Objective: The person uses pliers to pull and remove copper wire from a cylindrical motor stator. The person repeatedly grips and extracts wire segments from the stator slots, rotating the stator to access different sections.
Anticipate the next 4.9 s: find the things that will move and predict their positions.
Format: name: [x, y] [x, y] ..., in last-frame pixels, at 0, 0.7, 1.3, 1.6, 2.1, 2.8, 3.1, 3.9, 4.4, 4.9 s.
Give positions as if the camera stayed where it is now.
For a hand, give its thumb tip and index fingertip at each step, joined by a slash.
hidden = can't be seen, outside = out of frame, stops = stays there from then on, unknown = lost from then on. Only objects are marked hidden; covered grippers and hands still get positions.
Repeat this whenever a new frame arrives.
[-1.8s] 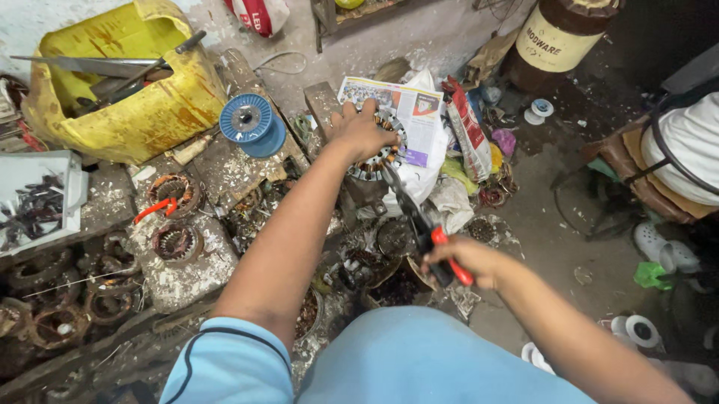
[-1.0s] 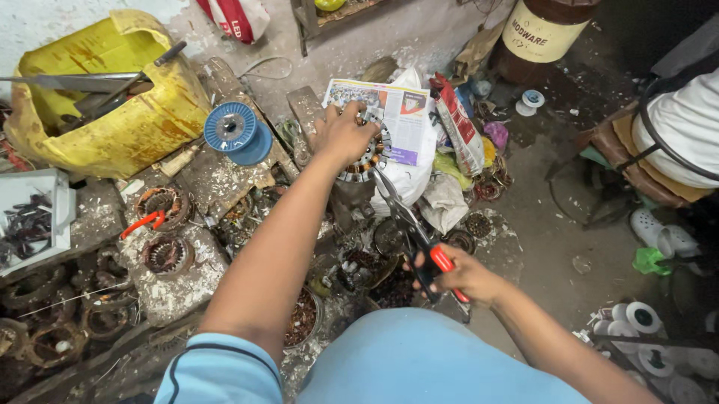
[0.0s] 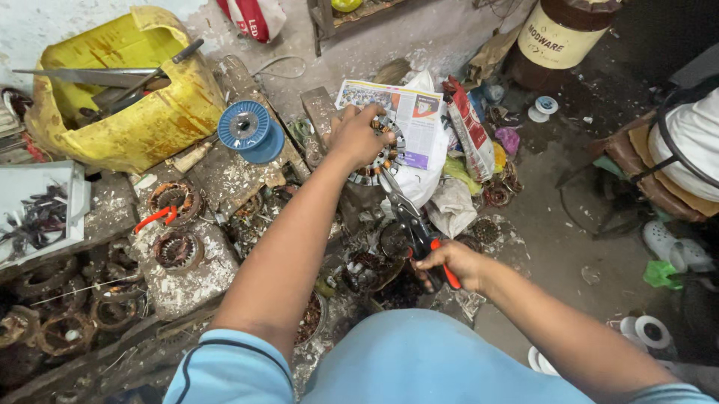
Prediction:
round slotted motor stator with shaft: [372, 154] [374, 152] [372, 145] [374, 147] [376, 146] [373, 146] [377, 142] [373, 147] [400, 118] [348, 149]
red and black handled snips: [415, 224] [408, 218] [418, 233] [424, 223] [419, 222] [419, 220] [422, 204] [505, 377] [515, 385] [508, 362]
left hand: [393, 140]/[382, 114] [396, 137]/[385, 112] [397, 142]/[378, 106] [393, 127]/[379, 106] [388, 134]/[377, 108] [387, 130]/[377, 106] [389, 129]/[379, 106] [381, 120]/[374, 118] [410, 108]/[407, 87] [362, 194]/[362, 170]
right hand: [420, 265]/[415, 265] [417, 247]/[430, 245] [438, 290]/[425, 246] [455, 282]/[425, 252] [430, 262]/[422, 232] [428, 259]/[425, 261] [443, 236]/[450, 236] [508, 374]/[512, 380] [509, 380]/[512, 390] [508, 378]/[512, 391]

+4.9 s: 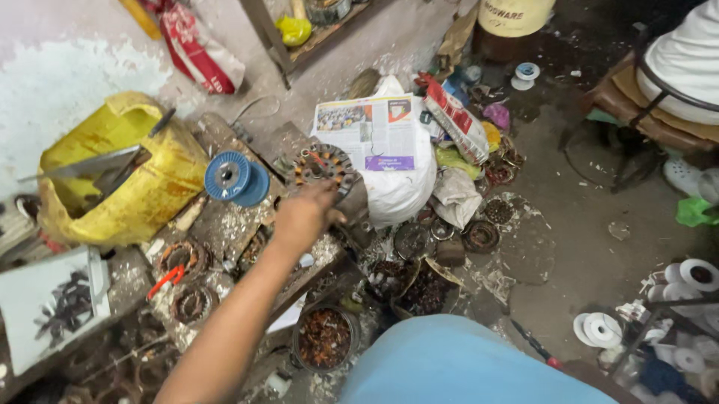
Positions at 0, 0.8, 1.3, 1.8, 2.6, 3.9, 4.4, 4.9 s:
round slotted motor stator with shaft: [321, 174] [335, 185] [335, 185] [335, 185] [335, 185] [337, 188] stops
red and black handled snips: [537, 346] [302, 292] [49, 228] [97, 177] stops
orange-handled long-nose pliers: [172, 275] [172, 275] [172, 275] [265, 267] [405, 256] [400, 208] [400, 205] [405, 209]
left hand: [340, 213]/[334, 191] [331, 316]/[329, 304] [89, 249]/[37, 235] [210, 281]/[192, 272] [352, 269]/[328, 270] [341, 166]/[344, 156] [340, 165]/[342, 156] [345, 165]/[345, 155]
right hand: [539, 362]/[547, 375] [340, 316]/[325, 306] [449, 315]/[451, 313] [460, 325]/[464, 330] [370, 274]/[376, 282] [400, 228]/[390, 225] [393, 223]/[402, 220] [406, 255]/[422, 231]

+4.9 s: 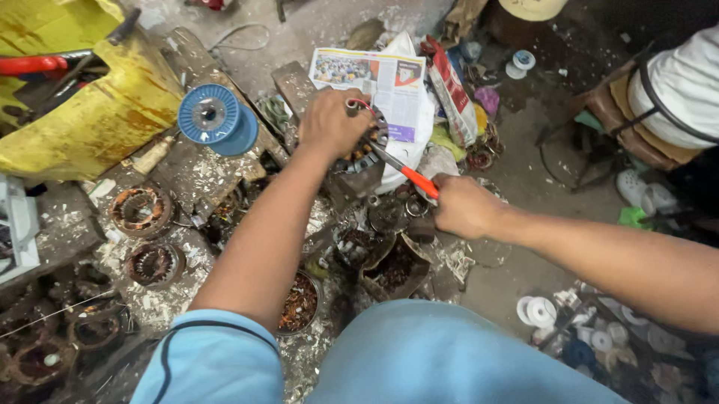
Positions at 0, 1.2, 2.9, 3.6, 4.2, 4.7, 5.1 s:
round slotted motor stator with shaft: [354, 138] [354, 150] hidden [370, 156] [357, 151] [350, 150] [350, 149]
orange-handled long-nose pliers: [409, 174] [384, 199] [436, 279] [409, 205] [391, 195] [377, 202] [374, 202]
right hand: [421, 227]/[439, 203] [411, 236]/[386, 225] [448, 310]/[440, 299] [434, 257]/[411, 231] [422, 246]/[414, 222] [434, 251]/[404, 226] [427, 248]/[392, 222]

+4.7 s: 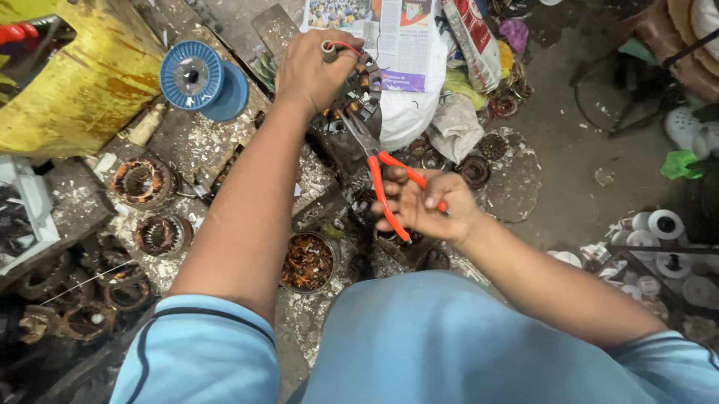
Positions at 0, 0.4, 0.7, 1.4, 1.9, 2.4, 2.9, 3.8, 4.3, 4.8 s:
round slotted motor stator with shaft: [344, 97] [344, 95] [345, 88] [344, 79] [340, 91] [334, 100] [338, 98] [347, 96] [338, 95] [346, 92]
orange-handled long-nose pliers: [375, 155] [375, 154] [384, 149] [382, 138] [401, 133] [471, 229] [436, 199] [392, 157] [392, 164] [377, 155]
left hand: [350, 54]/[355, 46] [353, 58]/[359, 45] [350, 50]/[353, 44] [345, 39]/[339, 33] [344, 53]/[323, 48] [336, 60]/[318, 57] unknown
right hand: [434, 206]/[401, 179] [426, 203]/[388, 176] [393, 198]/[367, 173] [404, 179]/[404, 143] [425, 174]/[413, 122] [479, 241]/[473, 226] [473, 244]/[440, 220] [410, 189]/[389, 166] [446, 205]/[396, 176] [389, 199]/[378, 179]

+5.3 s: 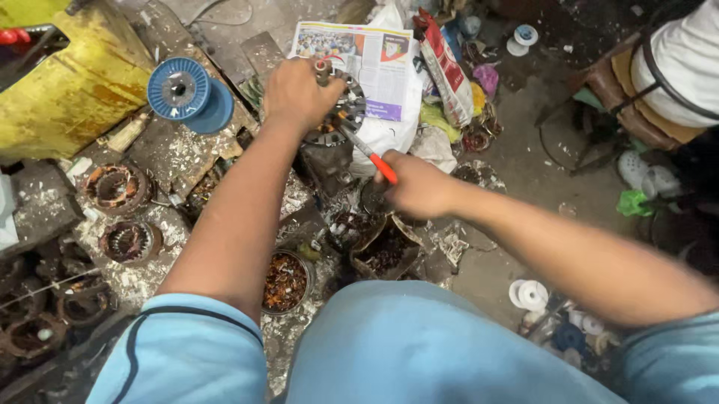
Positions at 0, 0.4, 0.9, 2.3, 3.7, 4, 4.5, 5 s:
orange-handled long-nose pliers: [374, 158] [373, 160] [411, 177] [378, 162] [363, 174] [379, 151] [384, 169] [390, 150]
small copper wire coil: [336, 119] [345, 118] [370, 154] hidden hidden hidden hidden hidden
left hand: [339, 79]/[321, 75] [342, 81]/[329, 70] [338, 81]/[314, 74] [354, 94]/[330, 83] [336, 87]/[333, 72] [337, 77]/[328, 68] [336, 87]/[328, 76] [335, 84]/[327, 73]
right hand: [391, 188]/[380, 173] [383, 191]/[374, 179] [428, 207]/[421, 183] [405, 219]/[384, 205] [373, 217]/[363, 200] [397, 191]/[404, 171] [420, 219]/[396, 181] [405, 207]/[401, 155]

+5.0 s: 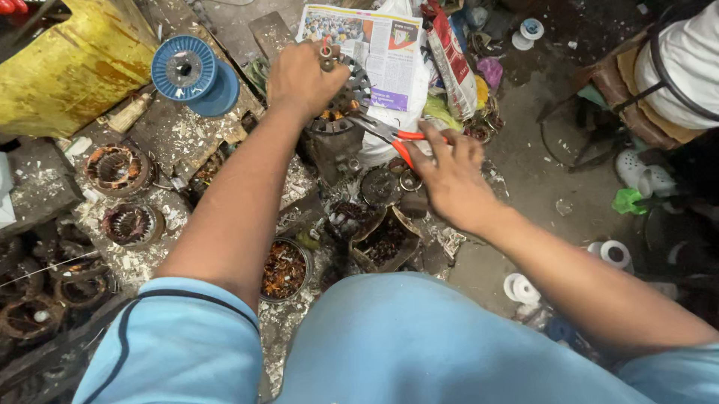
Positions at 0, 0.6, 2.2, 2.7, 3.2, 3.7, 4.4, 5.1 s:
round slotted motor stator with shaft: [334, 94] [335, 98] [352, 114] [344, 112] [335, 109] [336, 105] [340, 104] hidden
orange-handled long-nose pliers: [395, 137] [384, 139] [386, 220] [437, 243] [407, 198] [384, 145] [387, 149] [433, 253]
small copper wire coil: [339, 114] [339, 114] [345, 203] hidden hidden hidden hidden hidden
left hand: [341, 69]/[333, 57] [344, 71]/[333, 60] [357, 86]/[344, 67] unknown
right hand: [409, 195]/[406, 143] [412, 190]/[406, 147] [418, 242]/[397, 243] [455, 265]/[445, 252] [435, 246]/[414, 219] [423, 180]/[402, 169] [410, 197]/[401, 184] [455, 272]/[440, 257]

